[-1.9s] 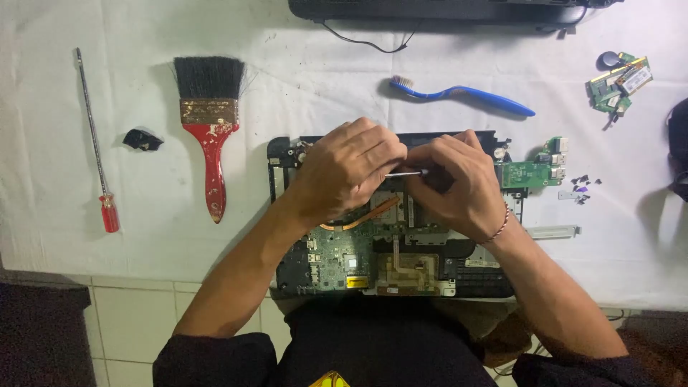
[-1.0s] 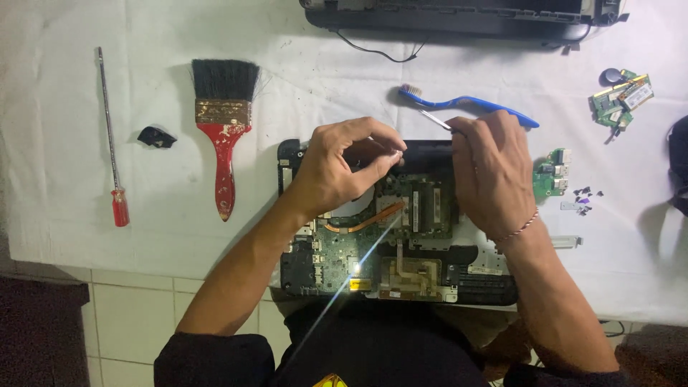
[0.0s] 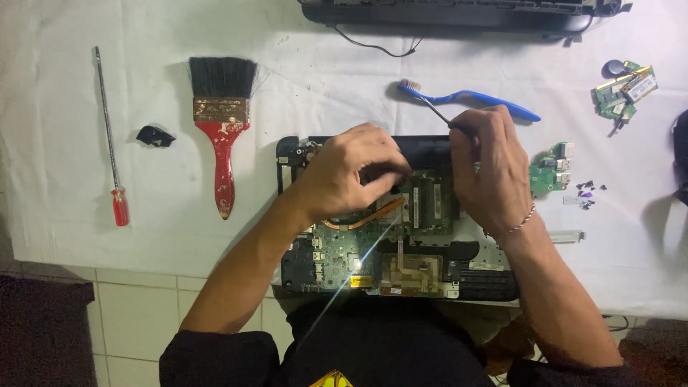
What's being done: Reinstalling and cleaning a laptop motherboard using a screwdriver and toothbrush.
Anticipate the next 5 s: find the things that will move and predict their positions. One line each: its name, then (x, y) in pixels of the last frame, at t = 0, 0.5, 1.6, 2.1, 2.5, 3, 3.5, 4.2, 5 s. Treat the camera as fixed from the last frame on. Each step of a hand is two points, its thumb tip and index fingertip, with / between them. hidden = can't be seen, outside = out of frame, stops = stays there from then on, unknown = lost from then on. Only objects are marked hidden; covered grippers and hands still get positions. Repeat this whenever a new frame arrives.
small screwdriver with black and red handle: (449, 124) (449, 129) (441, 132) (439, 133) (441, 135) (437, 136) (442, 133) stops
right hand: (459, 129)/(458, 119) (455, 135)/(455, 124) (449, 136)/(450, 126) (444, 137)/(447, 128) (445, 137)/(447, 129) (443, 139)/(447, 129) (446, 136)/(451, 129) stops

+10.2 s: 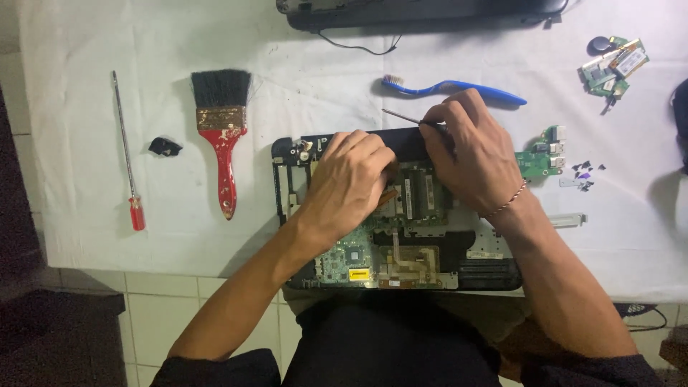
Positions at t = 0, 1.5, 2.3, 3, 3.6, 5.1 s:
small screwdriver with black and red handle: (424, 124) (422, 125) (422, 127) (414, 133) (408, 144) (627, 170)
left hand: (380, 165)/(390, 168) (374, 165)/(388, 168) (374, 218)/(378, 201) (363, 255)/(319, 210) (323, 214)/(299, 193) (342, 209)/(338, 186)
right hand: (427, 127)/(429, 118) (425, 128)/(427, 120) (425, 129)/(432, 123) (418, 139)/(418, 131) (409, 149)/(412, 139) (611, 174)/(617, 175)

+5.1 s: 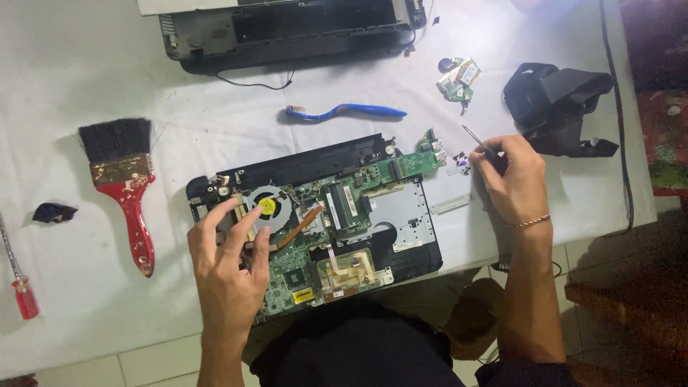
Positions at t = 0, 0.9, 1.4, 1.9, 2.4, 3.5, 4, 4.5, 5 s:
small screwdriver with black and red handle: (485, 149) (489, 150) (367, 187) (319, 207) (326, 189) (305, 220) (284, 225) (264, 232) hidden
left hand: (267, 230)/(258, 208) (268, 229)/(263, 212) (334, 204)/(333, 190) (303, 189)/(298, 183) (272, 175)/(274, 166) (294, 225)/(291, 212) (285, 226)/(289, 218) (286, 218)/(286, 215) (270, 184)/(261, 179)
right hand: (476, 154)/(480, 154) (473, 150)/(477, 149) (334, 197)/(336, 194) (317, 187)/(311, 179) (329, 193)/(326, 183) (313, 226)/(313, 211) (294, 234)/(292, 221) (292, 241)/(266, 236) (339, 240)/(273, 241)

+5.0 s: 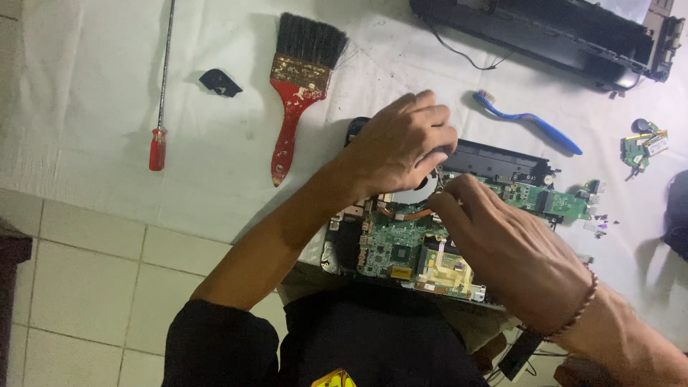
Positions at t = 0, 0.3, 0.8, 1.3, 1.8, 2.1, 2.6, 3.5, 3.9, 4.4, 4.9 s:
left hand: (445, 157)/(442, 149) (443, 143)/(442, 139) (448, 146)/(445, 132) (448, 144)/(442, 136) (450, 145)/(445, 135) (450, 145)/(445, 137) (450, 145)/(446, 137) (450, 146)/(447, 137) (451, 146)/(446, 139) (451, 144)/(447, 135) (450, 151)/(445, 136)
right hand: (503, 246)/(441, 216) (466, 221)/(438, 198) (484, 222)/(448, 212) (425, 217)/(444, 185) (453, 219)/(434, 198) (429, 221)/(446, 189) (462, 209)/(435, 190) (445, 202)/(457, 202) (439, 210)/(454, 203) (433, 217)/(448, 202) (463, 214)/(440, 200)

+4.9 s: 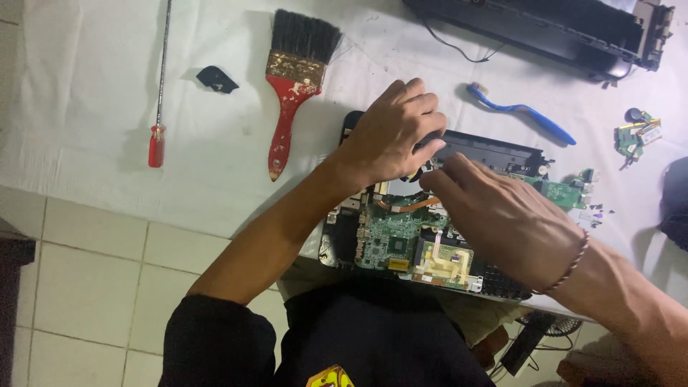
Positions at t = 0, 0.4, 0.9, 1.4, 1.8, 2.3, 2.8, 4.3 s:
small screwdriver with black and red handle: hidden hidden hidden hidden hidden outside (635, 242) (563, 189)
left hand: (443, 142)/(438, 127) (442, 141)/(437, 127) (442, 143)/(436, 128) (441, 143)/(437, 128) (440, 141)/(437, 128) (452, 142)/(450, 132) (452, 133)/(452, 131) (489, 185)/(499, 185)
right hand: (456, 202)/(433, 189) (456, 205)/(434, 191) (468, 208)/(436, 196) (470, 208)/(438, 197) (464, 201)/(444, 171) outside/(687, 195) (597, 229)/(616, 246) (494, 180)/(523, 202)

